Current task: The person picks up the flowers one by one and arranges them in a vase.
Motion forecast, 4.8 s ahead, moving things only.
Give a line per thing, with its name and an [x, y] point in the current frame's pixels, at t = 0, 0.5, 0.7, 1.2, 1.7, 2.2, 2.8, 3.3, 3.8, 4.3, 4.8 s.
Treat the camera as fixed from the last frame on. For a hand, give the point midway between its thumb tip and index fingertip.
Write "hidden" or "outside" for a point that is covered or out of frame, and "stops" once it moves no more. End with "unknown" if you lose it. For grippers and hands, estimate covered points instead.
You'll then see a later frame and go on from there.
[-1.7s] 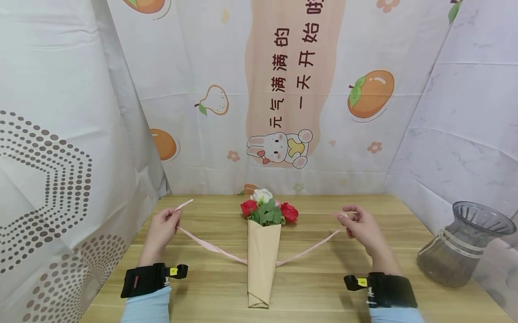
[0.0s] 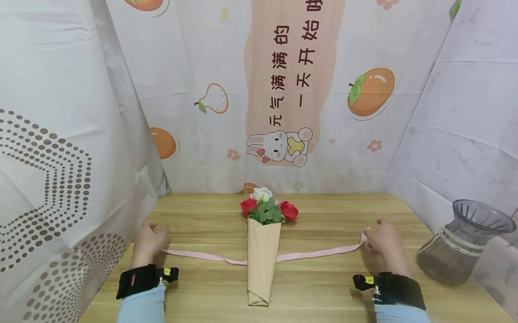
pink ribbon: [282, 257] [242, 259] stops
left hand: [163, 227] [168, 216] [178, 213] [202, 214] [227, 221] [242, 229] [249, 236] [254, 239] stops
right hand: [381, 227] [375, 212] [365, 209] [340, 212] [320, 217] [304, 223] [289, 239] [284, 247] [281, 253] [278, 254] [277, 254]

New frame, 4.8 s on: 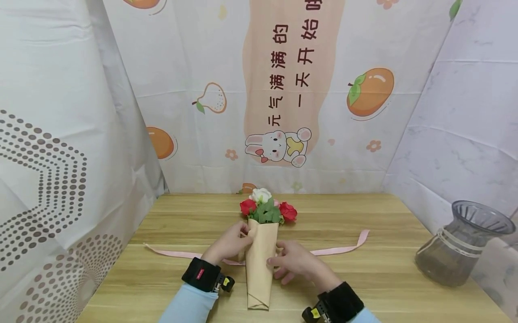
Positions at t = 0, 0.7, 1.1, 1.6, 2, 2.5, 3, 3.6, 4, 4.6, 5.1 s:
left hand: [255, 238] [252, 233] [250, 241] [251, 234] [254, 230] [251, 229] [233, 234] [221, 240] [220, 237] [237, 233] [254, 238]
right hand: [275, 255] [276, 256] [273, 260] [273, 260] [273, 260] [275, 258] [276, 257] [277, 257] [285, 246] [296, 224] [292, 223]

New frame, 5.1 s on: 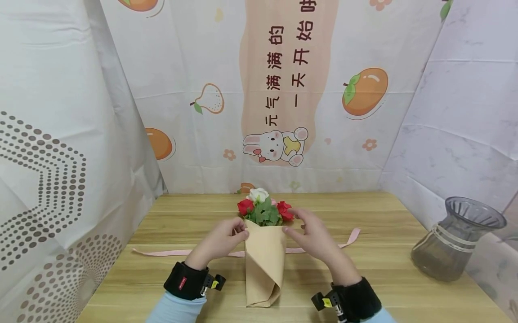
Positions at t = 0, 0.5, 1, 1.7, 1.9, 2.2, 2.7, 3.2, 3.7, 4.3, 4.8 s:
tan and green wrapping paper: [263, 263] [267, 267] [269, 267] [270, 266] [271, 266] [273, 266] [276, 269] [279, 270] stops
left hand: [252, 236] [265, 244] [269, 247] [258, 237] [259, 238] [260, 239] [261, 241] [260, 241] [257, 240] [253, 230] [260, 227]
right hand: [289, 220] [277, 241] [278, 243] [297, 241] [304, 239] [315, 236] [325, 253] [329, 271] [330, 269] [333, 238] [323, 220]

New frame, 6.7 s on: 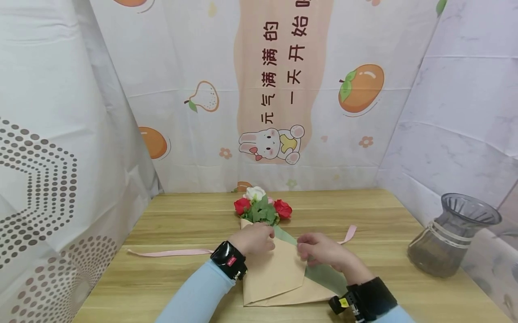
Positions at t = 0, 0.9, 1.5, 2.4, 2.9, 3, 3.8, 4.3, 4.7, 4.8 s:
tan and green wrapping paper: [277, 270] [278, 270] [277, 270] [275, 269] [275, 270] [274, 270] [269, 269] [257, 267] [252, 267] [252, 267]
left hand: [278, 245] [280, 241] [279, 237] [269, 232] [264, 228] [262, 228] [237, 226] [220, 232] [206, 237] [200, 240]
right hand: [303, 246] [304, 253] [306, 250] [305, 241] [300, 241] [300, 241] [288, 240] [276, 242] [267, 245] [265, 247]

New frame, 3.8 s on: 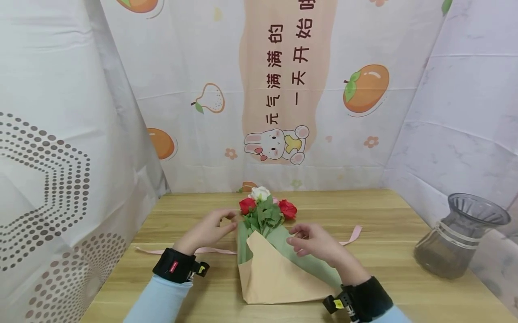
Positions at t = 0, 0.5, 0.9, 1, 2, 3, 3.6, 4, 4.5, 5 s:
tan and green wrapping paper: [274, 267] [262, 265] [257, 265] stops
left hand: [242, 224] [225, 231] [212, 235] [206, 238] [177, 258] [191, 230] [216, 221] [227, 229] [231, 239] [231, 249]
right hand: [293, 240] [281, 241] [272, 244] [269, 245] [251, 261] [261, 238] [284, 223] [292, 224] [296, 234] [301, 254]

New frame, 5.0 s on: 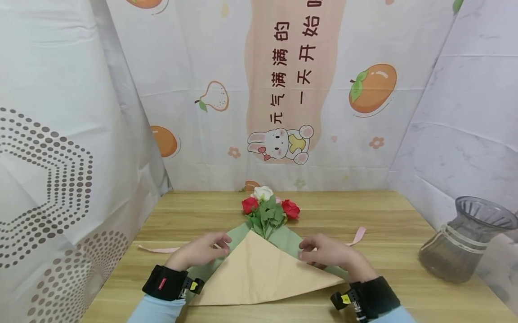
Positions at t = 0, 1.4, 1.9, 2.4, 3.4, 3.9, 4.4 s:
tan and green wrapping paper: [261, 266] [261, 266] [260, 266] [261, 266] [261, 269] [261, 271] [261, 277]
left hand: [234, 249] [235, 254] [236, 251] [235, 252] [232, 263] [235, 264] [234, 271]
right hand: [305, 255] [301, 262] [302, 262] [302, 262] [301, 263] [298, 261] [301, 268]

